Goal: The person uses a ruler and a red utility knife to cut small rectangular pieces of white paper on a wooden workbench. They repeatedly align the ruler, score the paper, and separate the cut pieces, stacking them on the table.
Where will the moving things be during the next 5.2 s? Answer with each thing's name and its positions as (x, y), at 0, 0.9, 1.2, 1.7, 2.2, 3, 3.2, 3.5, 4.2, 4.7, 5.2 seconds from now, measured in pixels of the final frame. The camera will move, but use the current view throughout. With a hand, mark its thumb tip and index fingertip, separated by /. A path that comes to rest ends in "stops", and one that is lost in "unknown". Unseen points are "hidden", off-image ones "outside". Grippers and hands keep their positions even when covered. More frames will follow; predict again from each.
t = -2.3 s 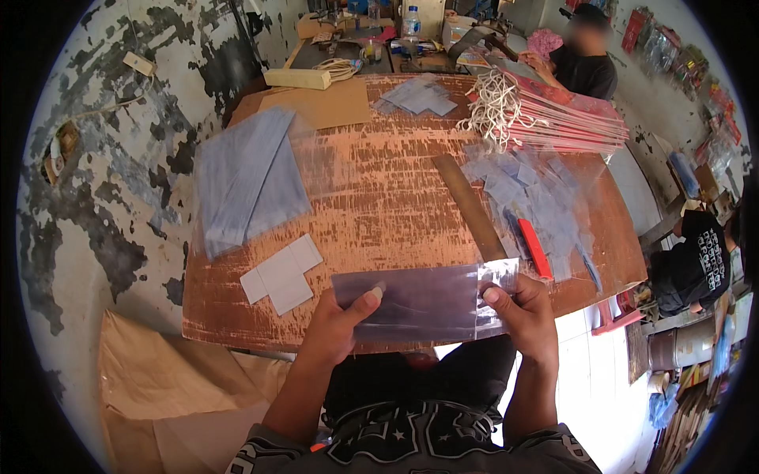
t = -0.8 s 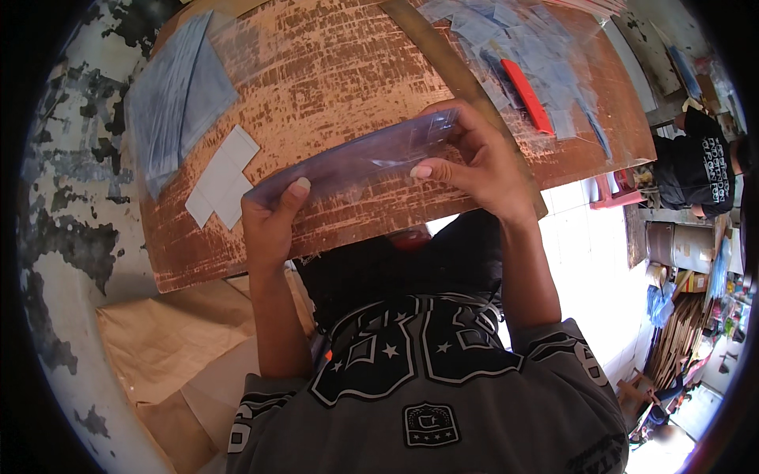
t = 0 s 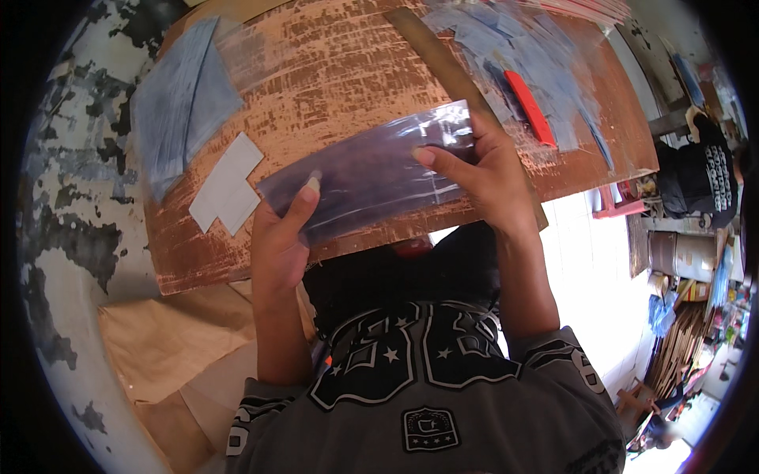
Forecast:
stack of translucent rectangular plastic sheets: (368, 173) (390, 152) (388, 155) (388, 154) (389, 154) (360, 159) stops
left hand: (312, 189)/(309, 163) (312, 179)/(314, 169) (304, 180)/(298, 159) (298, 188)/(291, 176) (297, 189)/(289, 177) (278, 166)/(282, 177) (279, 167)/(282, 176) (281, 166)/(282, 177) (271, 172)/(280, 179) (292, 211)/(292, 211) (294, 212)/(292, 215)
right hand: (420, 154)/(427, 130) (446, 142)/(456, 127) (445, 145)/(455, 127) (446, 147)/(456, 133) (446, 147)/(457, 134) (410, 124)/(427, 104) (427, 120)/(443, 97) (435, 147)/(432, 134) (415, 165)/(415, 157) (420, 165)/(416, 155) (426, 159)/(421, 142)

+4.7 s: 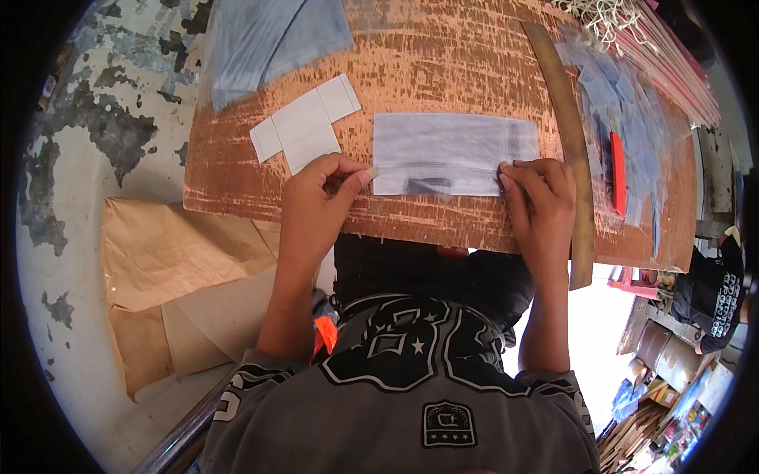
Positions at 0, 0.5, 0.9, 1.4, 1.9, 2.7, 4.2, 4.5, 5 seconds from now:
left hand: (366, 175)/(364, 174) (366, 176)/(362, 178) (364, 176)/(361, 176) (362, 178)/(361, 174) (363, 175)/(362, 173) (362, 173)/(363, 169) (480, 160)/(480, 151) (481, 163)/(482, 153) (483, 162)/(492, 152)
right hand: (508, 181)/(509, 171) (518, 179)/(519, 161) (527, 175)/(525, 161) (519, 177)/(522, 163) (499, 202)/(520, 164) (501, 198)/(520, 163) (515, 202)/(523, 179) (519, 200)/(527, 186) (526, 180)/(530, 173)

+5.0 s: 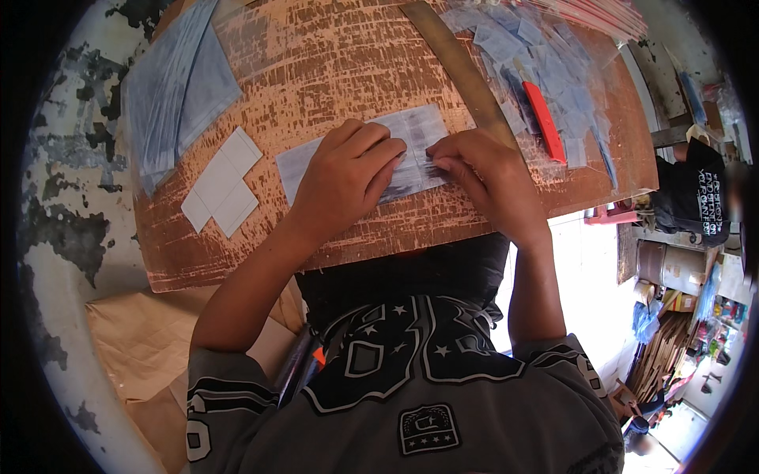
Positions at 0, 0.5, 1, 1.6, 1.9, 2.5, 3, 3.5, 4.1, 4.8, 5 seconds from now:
red utility knife: (544, 120) (544, 120) (544, 120) (544, 120) (544, 120) (544, 120) (541, 115) (465, 157) (432, 156) (443, 197) (445, 207)
small clear plastic offcut: (440, 152) (460, 133) hidden hidden hidden hidden hidden hidden hidden hidden hidden
right hand: (443, 165)/(445, 157) (478, 118)/(469, 123) (575, 97)/(580, 83) (443, 187)/(443, 171) (444, 184)/(446, 171) (489, 148)/(493, 134) (541, 124)/(549, 94) (472, 170)/(469, 126) (437, 171)/(428, 131) (448, 215)/(435, 168) (450, 227)/(439, 176)

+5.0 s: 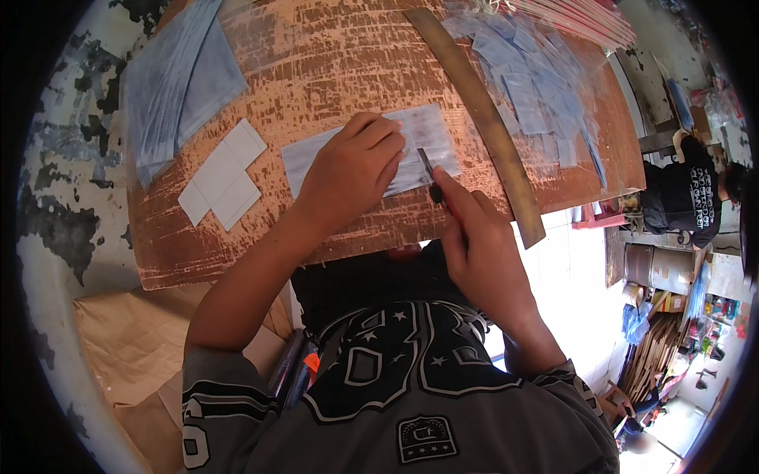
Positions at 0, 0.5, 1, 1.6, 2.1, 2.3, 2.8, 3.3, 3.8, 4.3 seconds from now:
red utility knife: (447, 201) (464, 206) (533, 139) (544, 120) (545, 117) stops
right hand: (452, 221)/(442, 171) (469, 223)/(462, 171) (524, 147)/(538, 125) (536, 127)/(557, 106) (534, 121)/(551, 105) (534, 117)/(549, 103) (532, 112)/(547, 103) (537, 110)/(546, 106) stops

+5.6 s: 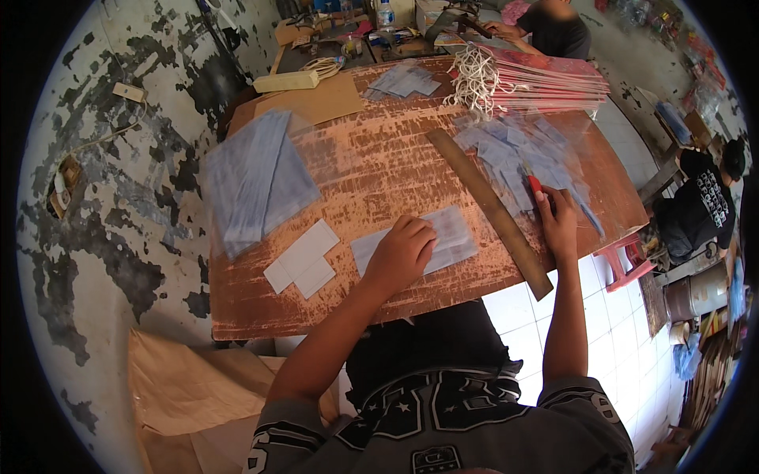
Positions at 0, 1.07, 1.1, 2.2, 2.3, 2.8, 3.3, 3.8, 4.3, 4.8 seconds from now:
right hand: (538, 193)/(543, 188) (561, 199)/(558, 199) (562, 200)/(559, 200) (570, 201)/(562, 204) (571, 202)/(563, 204) (580, 196)/(569, 198) (584, 197)/(574, 197) (583, 196)/(573, 198) (556, 270)/(563, 270) (545, 281)/(554, 280)

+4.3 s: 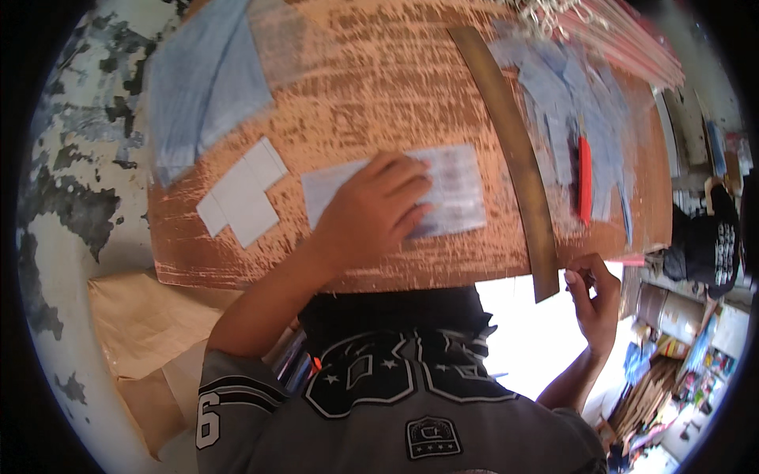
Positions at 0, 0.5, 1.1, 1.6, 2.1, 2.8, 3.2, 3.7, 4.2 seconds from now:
long brown metal ruler: (521, 156) (521, 164) (465, 185) (424, 182) (414, 192) stops
left hand: (423, 211)/(427, 187) (417, 209)/(422, 185) (421, 203)/(427, 168) (426, 206)/(427, 152) (424, 204)/(425, 149) (416, 203)/(423, 157) unknown
right hand: (568, 269)/(575, 269) (551, 279)/(561, 278) (458, 308)/(462, 277) (428, 315)/(442, 290) (422, 317)/(434, 300) (419, 318)/(431, 298) stops

